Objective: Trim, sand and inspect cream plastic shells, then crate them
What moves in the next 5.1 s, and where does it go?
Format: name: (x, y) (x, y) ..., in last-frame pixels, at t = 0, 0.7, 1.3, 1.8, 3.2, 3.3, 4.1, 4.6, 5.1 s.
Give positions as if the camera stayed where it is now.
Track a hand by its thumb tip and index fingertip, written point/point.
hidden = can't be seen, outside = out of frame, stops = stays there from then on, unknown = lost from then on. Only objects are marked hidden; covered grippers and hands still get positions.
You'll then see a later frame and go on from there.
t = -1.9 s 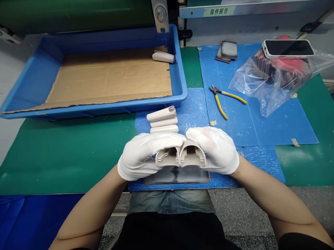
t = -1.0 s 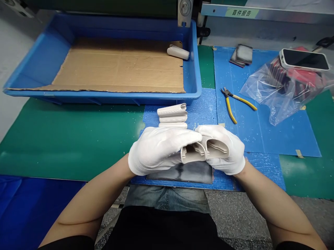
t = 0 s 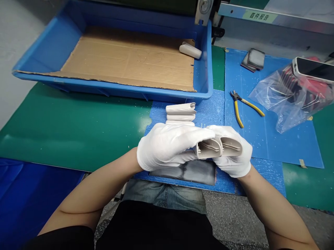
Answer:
yellow-handled cutting pliers: (243, 106) (243, 106) (243, 106) (243, 106) (242, 106) (243, 105) (241, 107) (237, 107) (228, 115)
cream plastic shell: (208, 147) (194, 150) (195, 151) hidden hidden hidden hidden hidden hidden
cream plastic shell: (230, 146) (220, 152) (221, 148) (210, 151) hidden hidden hidden hidden hidden
cream plastic shell: (190, 50) (190, 50) (190, 50) (190, 50) (190, 50) (190, 50) (193, 54) (195, 66) (182, 114)
cream plastic shell: hidden hidden hidden hidden (169, 78) (166, 78) (191, 61) (193, 83) (180, 129)
left hand: (202, 150)/(213, 140) (194, 153)/(214, 138) (197, 156)/(215, 140) unknown
right hand: (208, 153)/(208, 131) (207, 154)/(211, 130) (209, 151)/(214, 121) (204, 153)/(204, 124) (233, 115)/(252, 108) (234, 115)/(250, 110) (249, 112)/(246, 110) (247, 117)/(247, 111) (223, 123)/(227, 112)

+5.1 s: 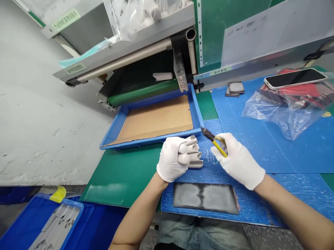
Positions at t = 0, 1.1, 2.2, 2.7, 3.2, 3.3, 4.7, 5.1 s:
yellow-handled cutting pliers: (216, 141) (207, 159) (205, 158) (232, 125) (232, 125) (231, 124) (230, 127) (230, 127)
cream plastic shell: (182, 149) (186, 148) (183, 146) (183, 146) (182, 146) (182, 146) (201, 151) (199, 149)
cream plastic shell: (183, 159) (186, 159) (184, 155) (184, 156) (183, 157) (183, 157) (212, 157) (206, 164)
left hand: (192, 154)/(192, 147) (194, 152)/(191, 146) (190, 148)/(185, 146) unknown
right hand: (215, 147)/(216, 139) (219, 161)/(208, 151) (212, 155)/(208, 145) (228, 133)/(233, 123) (231, 128)/(243, 121) (231, 127)/(244, 117) (203, 162)/(206, 162) (204, 162)/(203, 158)

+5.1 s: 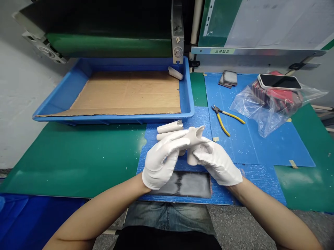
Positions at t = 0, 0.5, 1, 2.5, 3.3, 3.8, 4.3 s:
cream plastic shell: (191, 138) (195, 146) (189, 138) (189, 149) (187, 152) (184, 161) (182, 168)
cream plastic shell: (194, 155) (210, 149) (204, 144) (204, 151) (209, 155) (210, 166) (207, 174)
left hand: (179, 152)/(191, 143) (188, 151)/(191, 136) (187, 151)/(192, 133) (194, 163)/(193, 135) (192, 170)/(197, 144) (186, 167)/(195, 154) (192, 173)/(196, 157)
right hand: (192, 153)/(190, 147) (190, 152)/(195, 140) (192, 156)/(196, 141) (199, 155)/(199, 139) (199, 170)/(202, 140) (197, 173)/(200, 147) (195, 176)/(193, 164)

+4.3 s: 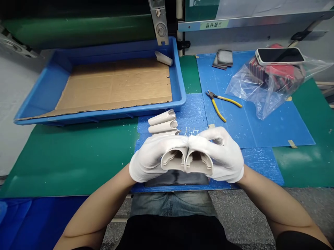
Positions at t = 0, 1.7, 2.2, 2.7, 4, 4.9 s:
cream plastic shell: (174, 159) (181, 164) (187, 163) (186, 167) hidden (164, 178)
cream plastic shell: (199, 162) (206, 161) (211, 161) (208, 166) (201, 163) (185, 178)
left hand: (185, 163)/(189, 146) (185, 166)/(191, 150) (186, 163)/(191, 149) (183, 161)/(189, 154) unknown
right hand: (186, 165)/(184, 153) (191, 163)/(181, 142) (194, 163)/(187, 139) (190, 169)/(184, 139) (199, 171)/(202, 161) (189, 190)/(194, 177)

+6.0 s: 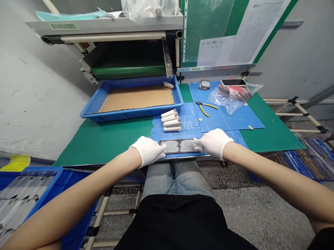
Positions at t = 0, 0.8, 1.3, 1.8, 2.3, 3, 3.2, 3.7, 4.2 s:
cream plastic shell: (161, 149) (173, 145) (171, 142) (171, 144) (163, 139) (165, 141) (167, 143) (169, 146) (171, 144)
cream plastic shell: (198, 146) (189, 143) (185, 142) (185, 143) (196, 136) (190, 139) (188, 140) (186, 144) (184, 143)
left hand: (163, 153)/(160, 150) (170, 138)/(179, 143) (169, 137)/(177, 141) (169, 139)/(177, 144) (160, 132)/(162, 147) (168, 140)/(161, 141) (171, 143)/(166, 142) (171, 147)/(167, 144) (173, 146)/(168, 143)
right hand: (196, 147)/(200, 145) (190, 136)/(183, 142) (186, 136)/(180, 141) (186, 137)/(179, 144) (195, 133)/(192, 135) (189, 139)/(192, 138) (188, 141)/(186, 136) (187, 143)/(187, 142) (187, 145)/(186, 141)

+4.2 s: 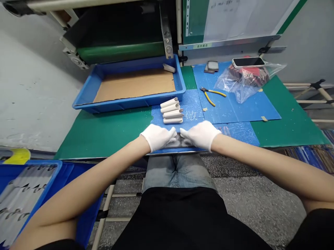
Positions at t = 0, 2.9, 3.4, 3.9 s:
left hand: (173, 141)/(168, 136) (170, 139)/(166, 135) (167, 136)/(164, 130) (169, 136)/(168, 135)

